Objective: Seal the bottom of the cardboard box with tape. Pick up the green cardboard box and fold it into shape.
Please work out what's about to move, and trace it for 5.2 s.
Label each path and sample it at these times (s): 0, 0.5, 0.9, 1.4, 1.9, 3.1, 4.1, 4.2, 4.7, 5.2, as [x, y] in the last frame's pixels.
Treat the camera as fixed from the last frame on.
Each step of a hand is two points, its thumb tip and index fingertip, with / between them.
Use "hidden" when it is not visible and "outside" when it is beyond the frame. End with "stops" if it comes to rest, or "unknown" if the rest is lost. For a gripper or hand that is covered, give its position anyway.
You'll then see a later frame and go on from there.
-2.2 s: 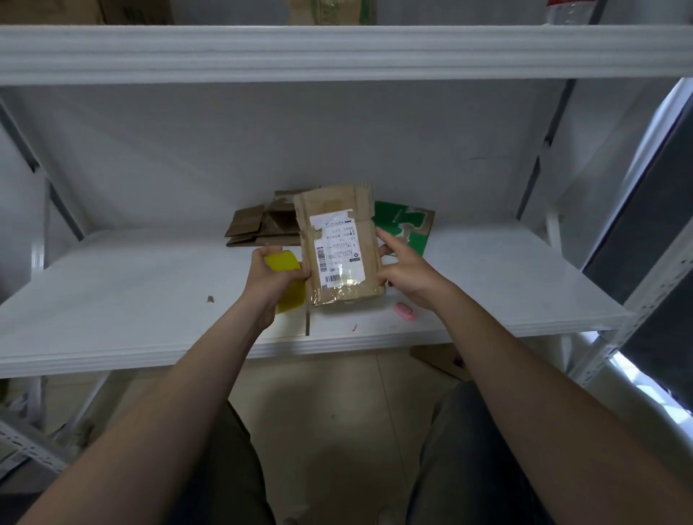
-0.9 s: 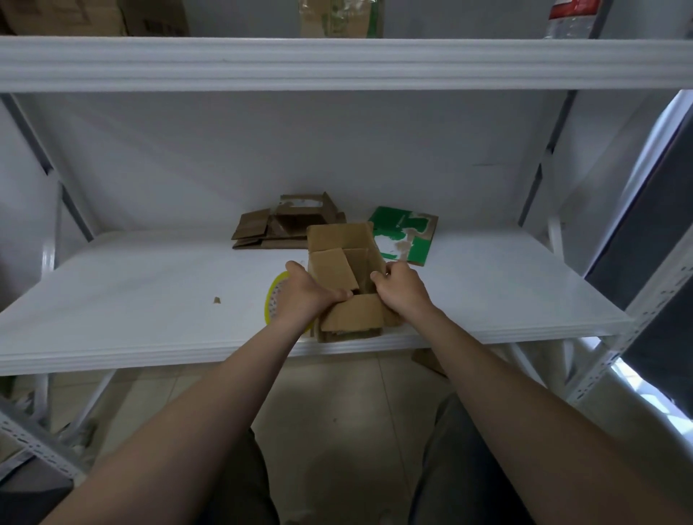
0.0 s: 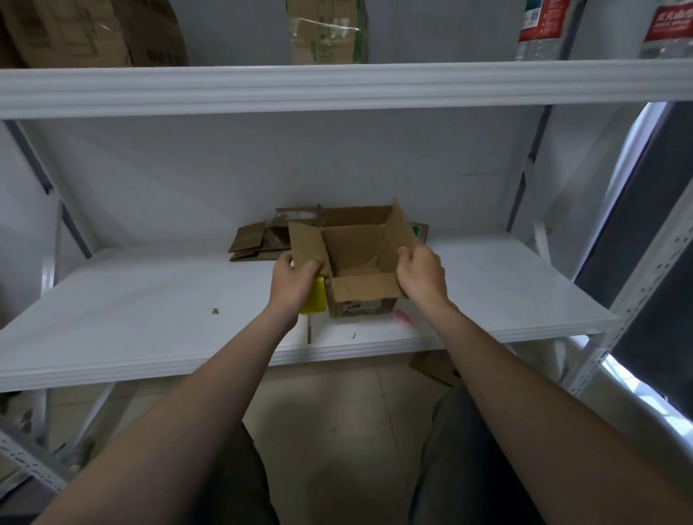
brown cardboard box with white label: [355, 263] [453, 249] [518, 262] [518, 259] [532, 256] stops
yellow tape roll: [312, 294] [415, 241] [489, 247] [472, 242] [392, 245] [347, 260] [331, 271] [330, 271] [333, 265] [324, 256]
green cardboard box: [418, 232] [418, 232] [418, 232] [418, 232] [418, 232] [391, 236] [386, 239] [386, 239] [385, 237] [379, 229]
left hand: [318, 261]/[307, 256] [442, 237]/[422, 218] [500, 255]/[494, 236] [475, 255]/[470, 235] [397, 257]/[392, 237] [371, 263]/[362, 248] [345, 266]/[338, 254] [344, 265]/[335, 254] [349, 264]/[338, 252] [334, 242]/[322, 234]
right hand: [407, 245]/[403, 256] [506, 223]/[507, 240] [571, 238]/[568, 249] [566, 236]/[576, 231] [468, 240]/[469, 231] [419, 255]/[421, 256] [410, 270]/[409, 273] [409, 269]/[407, 273] [401, 261]/[399, 258] [403, 221]/[399, 226]

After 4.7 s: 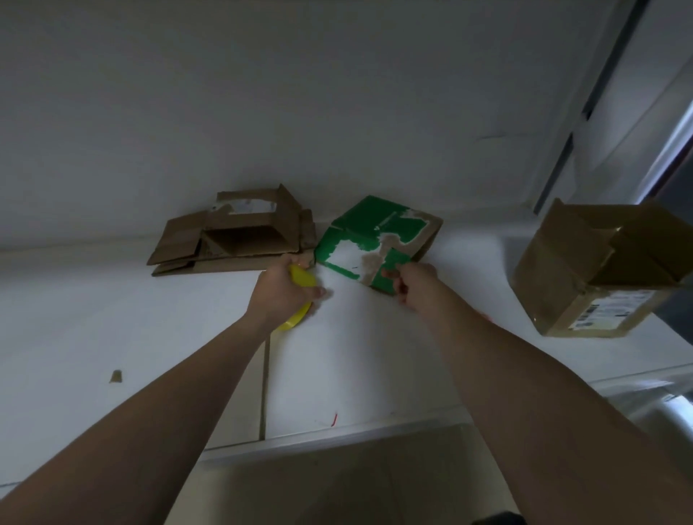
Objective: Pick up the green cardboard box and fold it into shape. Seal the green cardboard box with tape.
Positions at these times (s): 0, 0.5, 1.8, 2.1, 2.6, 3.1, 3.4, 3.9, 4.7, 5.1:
yellow tape roll: [299, 296] [277, 302] [199, 325] [196, 334] [188, 329] [186, 324] [161, 274] [266, 286] [276, 302] [284, 310]
green cardboard box: [378, 242] [373, 258] [289, 324] [289, 331] [295, 329] [297, 334] [295, 338] [297, 344] [303, 358] [306, 377]
left hand: [324, 292]/[307, 272] [293, 276]/[273, 263] [236, 288]/[197, 280] [232, 292]/[184, 289] [229, 283]/[175, 289] [208, 275]/[178, 280] [143, 241]/[124, 223] [220, 257]/[252, 250] [236, 269]/[265, 266] [248, 273]/[273, 273]
right hand: [402, 276]/[398, 270] [415, 241]/[406, 248] [344, 275]/[324, 245] [338, 287]/[309, 252] [330, 294]/[340, 256] [334, 293]/[332, 291] [337, 292]/[341, 305] [333, 294]/[343, 302] [325, 360]/[330, 313] [338, 369]/[338, 330]

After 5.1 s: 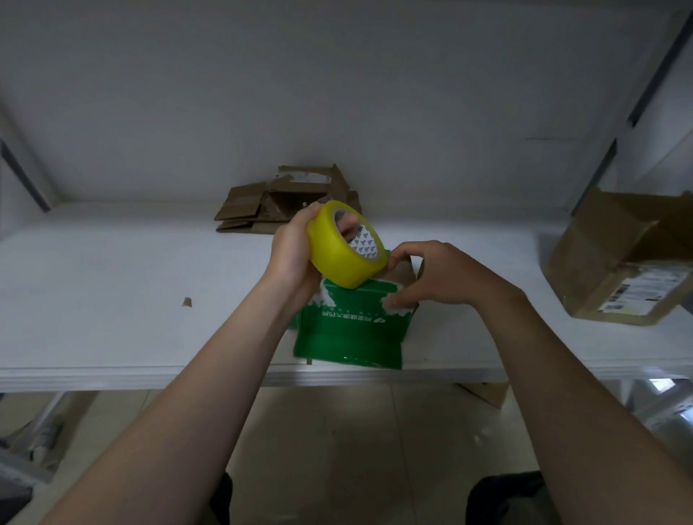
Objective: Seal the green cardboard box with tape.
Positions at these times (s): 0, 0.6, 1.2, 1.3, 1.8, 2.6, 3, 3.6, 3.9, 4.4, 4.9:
yellow tape roll: [346, 245] [344, 240] [363, 232] [365, 233] [366, 232] [366, 234] [364, 236] [348, 235] [344, 234] [343, 235] [349, 233]
left hand: [322, 208]/[340, 213] [314, 201]/[331, 220] [313, 223]/[336, 235] [311, 223]/[334, 237] [318, 227]/[334, 239] [323, 246]/[303, 234] [299, 248]/[287, 237] [276, 246]/[255, 254] [277, 258]/[257, 269] [289, 263]/[280, 267] [276, 263]/[273, 249]
right hand: [386, 301]/[389, 270] [350, 275]/[354, 257] [355, 247]/[374, 225] [371, 247]/[382, 221] [381, 242]/[390, 216] [376, 240]/[391, 206] [394, 234]/[388, 203] [373, 234]/[376, 208] [373, 231]/[373, 204] [371, 234]/[373, 202] [367, 237]/[375, 223]

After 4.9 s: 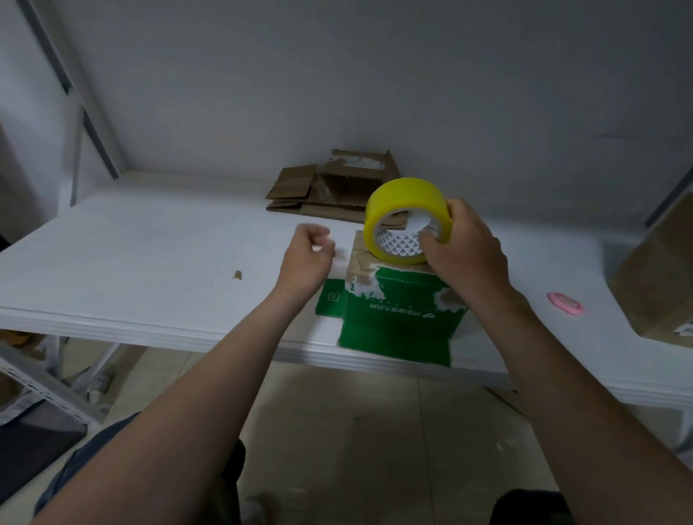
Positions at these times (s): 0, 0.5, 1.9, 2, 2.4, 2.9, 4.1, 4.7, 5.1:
yellow tape roll: [407, 221] [403, 221] [426, 225] [450, 226] [468, 228] [470, 232] [412, 225] [465, 249] [455, 271]
green cardboard box: [401, 303] [399, 305] [402, 301] [403, 298] [404, 298] [403, 298] [369, 297] [371, 292] [371, 292]
left hand: [328, 245]/[327, 231] [392, 275]/[368, 215] [416, 283]/[393, 222] [416, 284]/[396, 222] [420, 282]/[399, 220] [417, 283]/[385, 232] [411, 277]/[364, 228] [403, 273]/[353, 229] [405, 276]/[393, 238]
right hand: [426, 227]/[436, 213] [426, 224]/[435, 215] [450, 227]/[454, 219] [475, 228]/[474, 213] [469, 234]/[479, 226] [482, 238]/[486, 224] [433, 229]/[436, 213] [500, 256]/[489, 229] [487, 274]/[487, 254]

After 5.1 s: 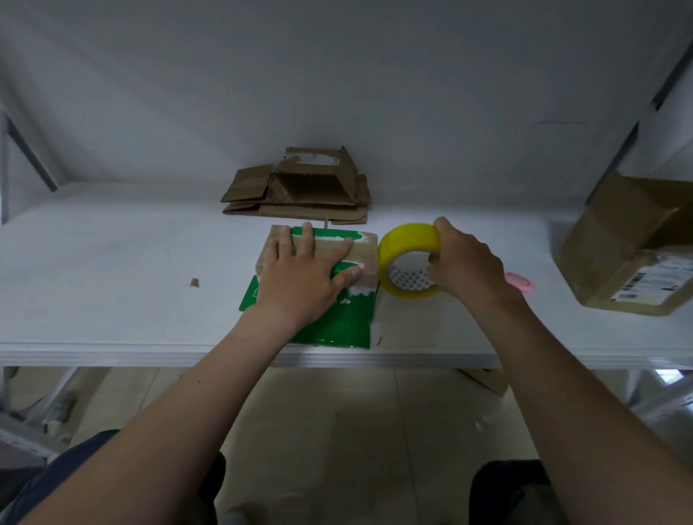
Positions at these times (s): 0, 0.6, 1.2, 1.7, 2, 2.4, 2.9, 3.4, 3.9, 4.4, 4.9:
yellow tape roll: [412, 260] [397, 300] [351, 327] [352, 318] [352, 316] [339, 334] [349, 326] [344, 384] [339, 382] stops
green cardboard box: [328, 288] [324, 268] [345, 251] [346, 249] [348, 247] [346, 249] [348, 250] [354, 280] stops
left hand: [358, 269]/[347, 232] [353, 285]/[368, 254] [319, 269]/[351, 246] [325, 262]/[329, 242] [348, 270]/[324, 273] [360, 290]/[358, 298] [361, 277]/[368, 294] [360, 330]/[365, 341] [353, 333]/[359, 346] [351, 335]/[361, 348] [360, 345]/[354, 342]
right hand: [439, 260]/[438, 241] [381, 278]/[393, 281] [342, 296]/[353, 314] [342, 267]/[341, 238] [340, 268]/[338, 233] [340, 265]/[338, 232] [345, 267]/[339, 234] [335, 308]/[342, 274] [339, 309]/[345, 274] [343, 307]/[347, 276] [344, 314]/[349, 278]

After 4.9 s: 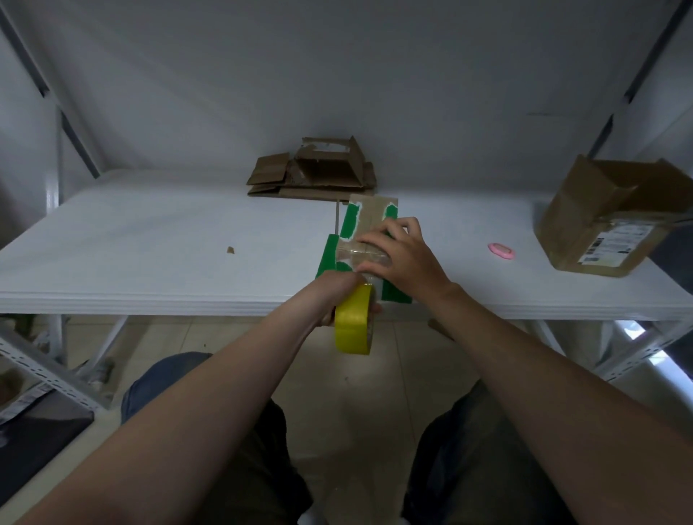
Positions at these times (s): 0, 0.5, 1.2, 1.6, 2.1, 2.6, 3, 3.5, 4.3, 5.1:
yellow tape roll: [354, 318] [360, 323] [367, 322] [372, 324] [370, 326] [361, 328] [358, 328] [333, 332] [324, 255] [328, 256]
small pink box cutter: [501, 250] [501, 250] [483, 255] [459, 253] [398, 251] [368, 269] [366, 269] [390, 278] [430, 247] hidden
left hand: [371, 287]/[366, 288] [368, 280]/[368, 289] [372, 280]/[378, 294] [372, 287]/[379, 295] [375, 286]/[378, 293] [367, 286]/[369, 292] [369, 286]/[371, 294] [339, 297]/[340, 303] [359, 229]/[327, 223] [357, 227]/[330, 218]
right hand: [359, 266]/[362, 239] [414, 223]/[412, 208] [494, 261]/[486, 258] [455, 259]/[446, 259] [386, 253]/[390, 250] [361, 265]/[366, 249] [362, 262]/[362, 238] [387, 279]/[393, 278] [425, 243]/[427, 245] [366, 275]/[369, 225]

